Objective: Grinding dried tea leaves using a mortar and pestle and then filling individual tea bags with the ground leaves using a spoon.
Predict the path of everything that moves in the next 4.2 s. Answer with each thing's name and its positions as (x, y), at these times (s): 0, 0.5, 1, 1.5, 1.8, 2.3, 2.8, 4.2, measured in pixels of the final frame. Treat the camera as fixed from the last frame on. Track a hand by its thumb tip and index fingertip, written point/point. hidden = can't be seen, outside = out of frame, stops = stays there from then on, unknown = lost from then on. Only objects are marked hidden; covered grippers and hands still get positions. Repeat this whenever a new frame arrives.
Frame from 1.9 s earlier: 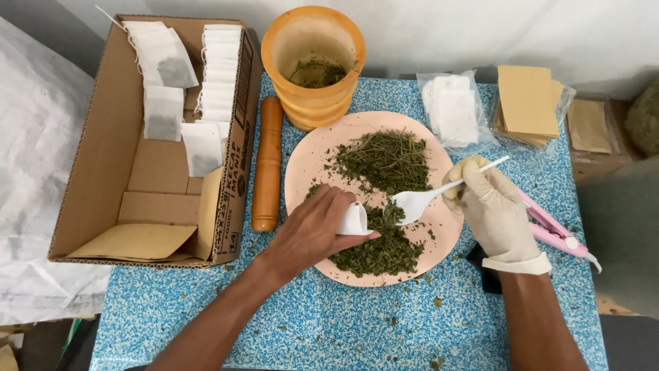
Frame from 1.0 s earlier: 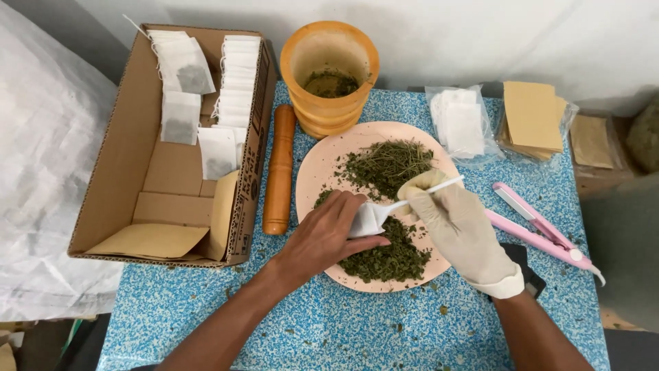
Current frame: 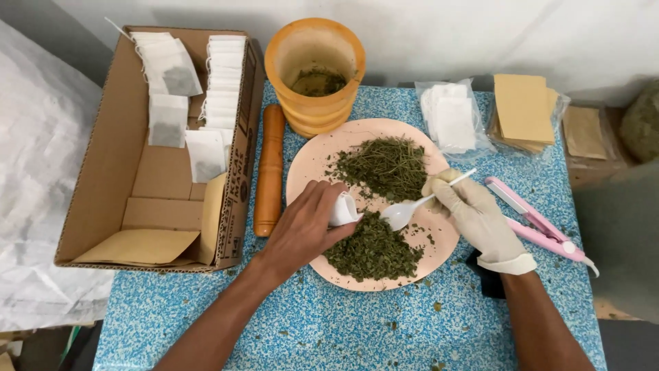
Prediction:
white plastic spoon: (423, 200) (429, 195) (423, 199) (391, 206) (398, 201) (394, 207) (422, 193) (431, 194)
white drawstring tea bag: (343, 210) (346, 216) (352, 220) (350, 215) (352, 209) (356, 203) (347, 206) (351, 209)
left hand: (355, 221)/(349, 192) (359, 228)/(354, 195) (364, 235)/(361, 199) (368, 235)/(355, 189) (360, 223)/(353, 182) (366, 218)/(352, 175) (358, 219)/(346, 176) (365, 225)/(355, 184)
right hand: (438, 179)/(424, 193) (452, 170)/(437, 185) (453, 179)/(432, 189) (403, 193)/(386, 201) (419, 193)/(398, 196) (414, 215)/(394, 210) (448, 194)/(429, 188) (454, 169)/(438, 182)

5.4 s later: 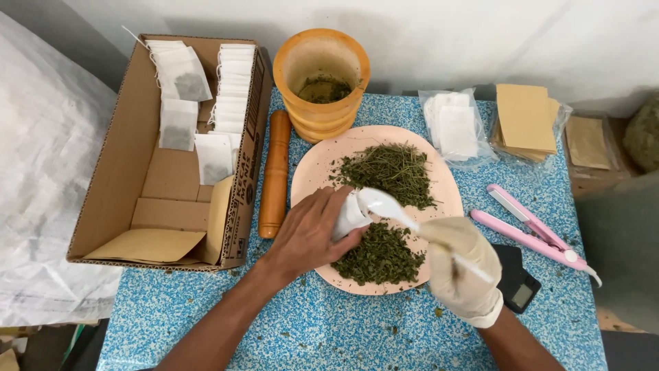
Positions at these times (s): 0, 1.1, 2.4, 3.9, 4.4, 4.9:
white plastic spoon: (414, 226) (410, 203) (394, 199) (397, 207) (417, 200) (410, 196)
white drawstring tea bag: (351, 215) (345, 203) (347, 214) (335, 203) (337, 205) (346, 219)
left hand: (362, 231)/(351, 191) (360, 219)/(347, 179) (362, 227)/(356, 185) (349, 207)/(338, 173) (349, 210)/(339, 180) (362, 232)/(358, 186)
right hand: (436, 237)/(422, 228) (428, 189)/(414, 195) (410, 194)/(392, 197) (412, 197)/(399, 198) (437, 184)/(422, 190) (432, 182)/(416, 188)

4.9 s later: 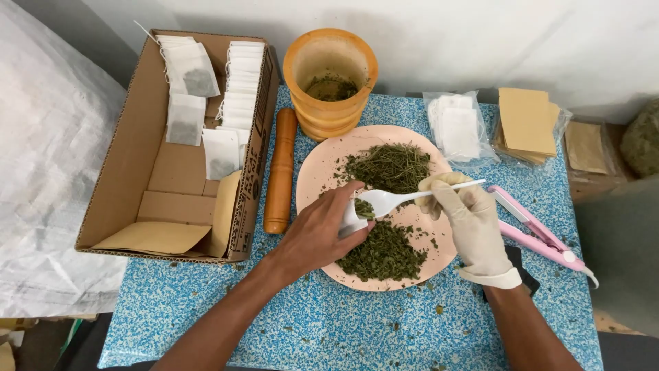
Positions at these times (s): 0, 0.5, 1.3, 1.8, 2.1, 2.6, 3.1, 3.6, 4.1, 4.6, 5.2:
white plastic spoon: (414, 196) (393, 208) (410, 205) (402, 225) stops
white drawstring tea bag: (351, 216) (355, 219) (343, 209) (344, 210) (346, 215) (362, 203) (368, 199) (364, 188) stops
left hand: (367, 230)/(363, 184) (368, 234)/(367, 190) (366, 217)/(354, 183) (366, 217)/(351, 180) (370, 229)/(355, 180) (351, 199)/(354, 204) (358, 203)/(354, 210) (350, 190)/(343, 205) (356, 198)/(346, 215) stops
right hand: (436, 182)/(420, 188) (407, 197)/(387, 200) (418, 214)/(410, 203) (415, 232)/(411, 222) (356, 211)/(356, 211) (380, 185)/(373, 186) (381, 192)/(377, 187) (360, 197)/(359, 190) (357, 213)/(360, 197) (372, 201)/(373, 194) (371, 199)/(370, 197)

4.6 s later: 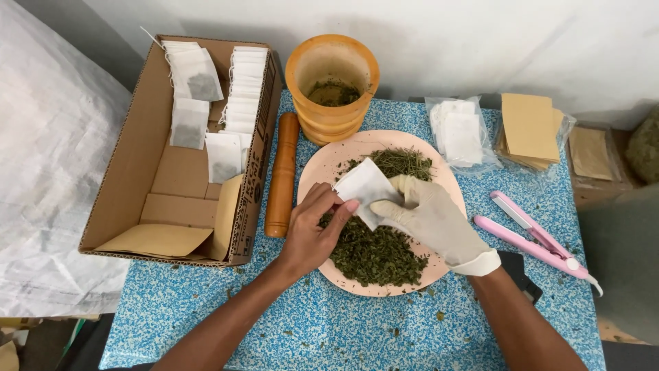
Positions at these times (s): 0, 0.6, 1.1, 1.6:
left hand: (354, 203)/(342, 219) (356, 205)/(345, 218) (354, 198)/(350, 206) (349, 201)/(351, 204)
right hand: (372, 207)/(374, 200) (372, 204)/(371, 203) (372, 209)/(370, 194) (389, 198)/(383, 193)

